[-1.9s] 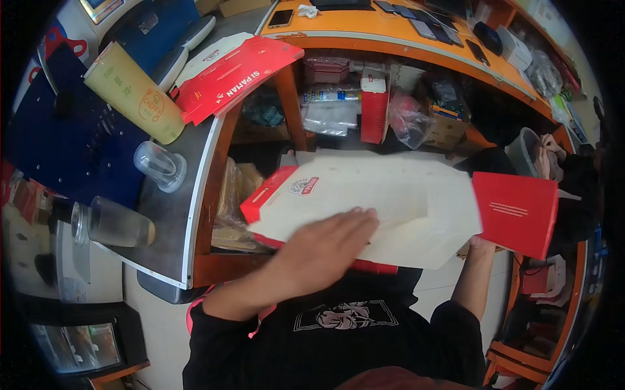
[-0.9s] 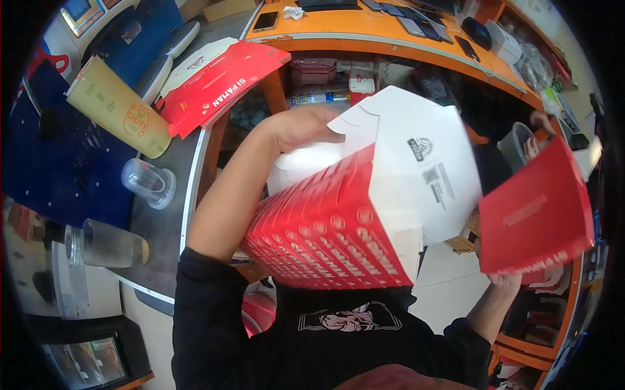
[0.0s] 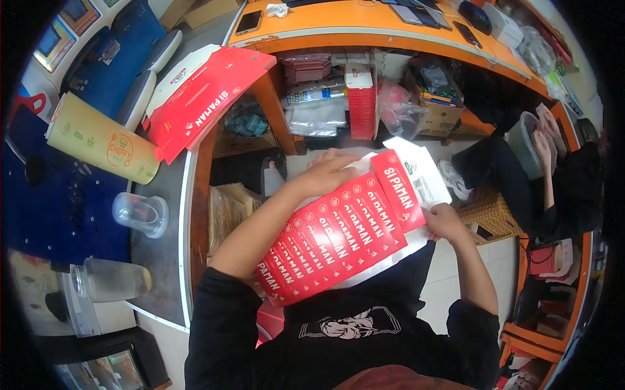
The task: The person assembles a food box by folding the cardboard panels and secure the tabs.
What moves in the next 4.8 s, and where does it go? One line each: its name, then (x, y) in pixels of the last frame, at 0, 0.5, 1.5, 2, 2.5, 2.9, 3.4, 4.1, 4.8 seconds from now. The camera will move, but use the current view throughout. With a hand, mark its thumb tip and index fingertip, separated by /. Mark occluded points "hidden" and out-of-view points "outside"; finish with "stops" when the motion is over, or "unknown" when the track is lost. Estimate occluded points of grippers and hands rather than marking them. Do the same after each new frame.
stack of nested red food boxes: (330, 234) (330, 239) (328, 258) (331, 265) (333, 259) (337, 272) (328, 239) (329, 282) (332, 299)
red and white cardboard food box: (410, 185) (412, 194) (405, 230) (405, 240) (400, 237) (407, 240) (418, 256) (392, 256) (379, 253)
left hand: (352, 169)/(352, 158) (373, 183)/(367, 188) (376, 207)/(370, 201) (375, 224)/(370, 213) (368, 219)/(367, 201) (379, 242)/(384, 218) (383, 288)/(400, 262) (373, 198)/(358, 195) (358, 203)/(349, 210)
right hand: (416, 216)/(422, 221) (397, 230)/(388, 219) (395, 211)/(389, 198) (397, 224)/(386, 210) (390, 209)/(384, 198) (402, 221)/(399, 203) (427, 226)/(412, 230) (372, 228)/(370, 216) (376, 264)/(351, 239)

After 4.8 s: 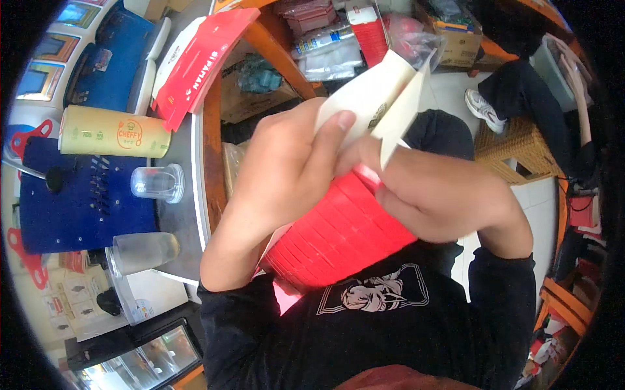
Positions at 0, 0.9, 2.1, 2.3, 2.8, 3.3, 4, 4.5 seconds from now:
stack of nested red food boxes: (332, 234) (314, 193) (365, 181) (370, 178) (368, 179) (368, 178) (368, 178) (353, 192)
red and white cardboard food box: (386, 175) (397, 136) (441, 153) (445, 155) (443, 155) (444, 154) (442, 154) (433, 155)
red and white cardboard food box: (195, 64) (195, 64) (195, 64) (195, 64) (197, 57) (189, 58) (168, 40) (127, 36)
left hand: (345, 116)/(342, 128) (302, 82)/(303, 74) (394, 123)/(390, 108) (229, 53)/(202, 46) (216, 74)/(207, 68) (204, 69)/(203, 73) (160, 58)/(157, 52) (77, 46)/(88, 33)
right hand: (386, 191)/(353, 163) (420, 188)/(399, 179) (447, 110)/(419, 111) (443, 118)/(424, 117) (440, 117)/(420, 118) (437, 116)/(419, 118) (436, 115)/(419, 116) (398, 108)/(395, 59)

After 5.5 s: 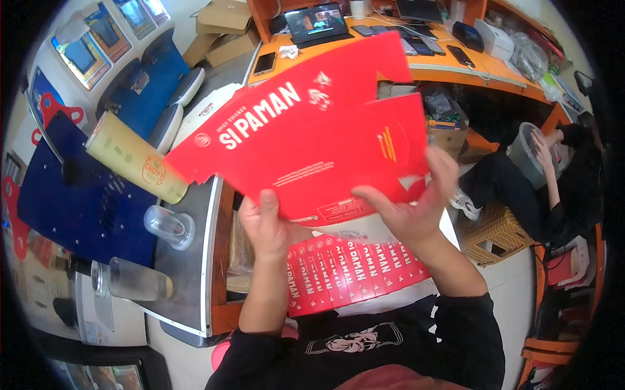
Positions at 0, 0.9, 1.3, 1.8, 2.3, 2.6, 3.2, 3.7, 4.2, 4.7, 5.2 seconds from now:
red and white cardboard food box: (312, 146) (288, 205) (293, 203) (308, 250) (303, 246) (306, 262) (358, 219) (370, 223) (351, 225) (380, 232) (373, 246)
left hand: (257, 199)/(263, 168) (219, 192)/(193, 168) (164, 224)/(170, 193) (190, 251)/(194, 213) (216, 258)/(245, 212) (219, 319)/(259, 212) (360, 276)/(371, 270) (382, 287)/(393, 276) (378, 282)/(381, 269) (381, 302)/(395, 292) (366, 287)/(387, 240)
right hand: (361, 193)/(410, 147) (332, 256)/(315, 234) (333, 238)/(360, 178) (348, 287)/(331, 275) (360, 215)/(413, 133) (383, 206)/(351, 184) (417, 233)/(425, 168) (420, 279)/(420, 267) (414, 272)/(390, 258) (404, 264)/(398, 222) (383, 246)/(373, 193)

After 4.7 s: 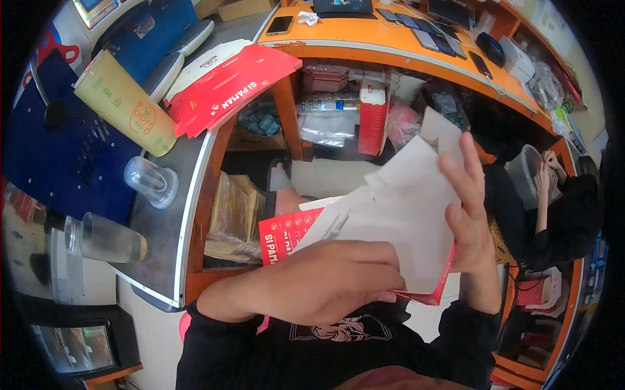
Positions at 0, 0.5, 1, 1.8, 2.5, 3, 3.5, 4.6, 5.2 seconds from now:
red and white cardboard food box: (395, 219) (394, 230) (388, 146) (382, 165) (379, 267) (374, 216) (372, 232) (346, 283) (328, 252)
left hand: (381, 293)/(396, 285) (377, 278)/(404, 230) (384, 143)/(396, 113) (395, 197)/(406, 162) (377, 297)/(401, 282) (373, 241)/(387, 227) (374, 292)/(384, 277) (366, 324)/(382, 303) (330, 251)/(344, 228)
right hand: (406, 257)/(417, 211) (394, 235)/(400, 176) (387, 251)/(399, 236) (398, 241)/(402, 242) (391, 290)/(409, 213) (408, 200)/(380, 196) (392, 234)/(396, 192) (388, 296)/(372, 293) (365, 286)/(358, 241)

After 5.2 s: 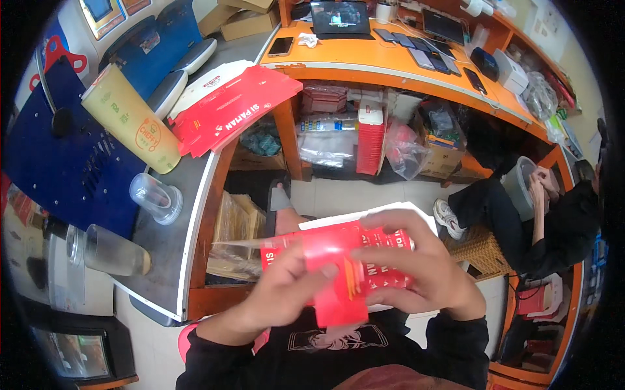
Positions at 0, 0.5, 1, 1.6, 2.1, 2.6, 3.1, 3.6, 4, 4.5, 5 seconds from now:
stack of nested red food boxes: (376, 249) (376, 249) (376, 249) (376, 249) (376, 249) (376, 249) (376, 249) (373, 264) (386, 266) (368, 256) (353, 259)
red and white cardboard food box: (332, 268) (313, 230) (330, 235) (367, 241) (380, 242) (361, 213) (428, 209) (436, 239) (423, 238) (423, 243) (419, 240)
left hand: (334, 268)/(347, 246) (310, 215)/(317, 195) (339, 253)/(347, 226) (333, 231)/(337, 232) (342, 256)/(338, 215) (324, 210)/(318, 193) (360, 169)/(366, 178) (402, 236)/(400, 223) (397, 237)/(395, 216) (397, 232)/(394, 216) (398, 226)/(395, 213)
right hand: (368, 300)/(362, 257) (354, 283)/(354, 272) (351, 291)/(356, 284) (404, 297)/(430, 242) (416, 231)/(415, 206) (425, 251)/(439, 230) (423, 273)/(425, 266) (437, 276)/(433, 265) (423, 278)/(417, 265) (428, 274)/(414, 260) (414, 263)/(426, 226)

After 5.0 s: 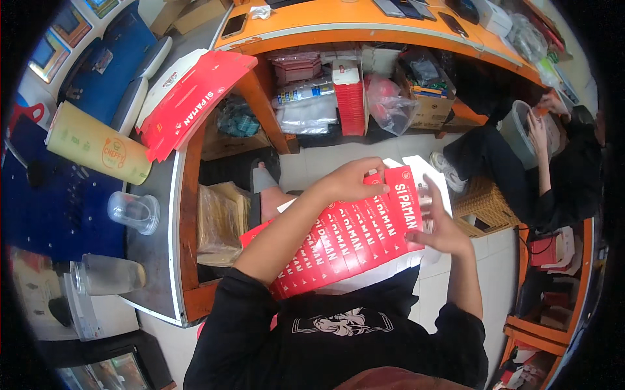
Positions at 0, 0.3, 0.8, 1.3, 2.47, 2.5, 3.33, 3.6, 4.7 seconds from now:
stack of nested red food boxes: (332, 239) (334, 243) (336, 237) (330, 239) (336, 240) (334, 244) (337, 245) (343, 244) outside
red and white cardboard food box: (412, 203) (411, 206) (410, 205) (409, 207) (410, 212) (409, 212) (412, 217) (413, 216) (324, 166)
left hand: (387, 190)/(382, 176) (387, 185)/(381, 178) (382, 176)/(379, 171) (381, 169)/(384, 183) (392, 179)/(394, 180) (392, 179)/(394, 182) (398, 186)/(391, 192) (409, 176)/(390, 194) (216, 173)/(215, 147)
right hand: (409, 229)/(419, 186) (396, 177)/(392, 163) (386, 178)/(385, 169) (400, 183)/(401, 169) (417, 195)/(399, 197) (422, 208)/(401, 207) (398, 254)/(399, 250) (408, 252)/(399, 252) (365, 108)/(363, 98)

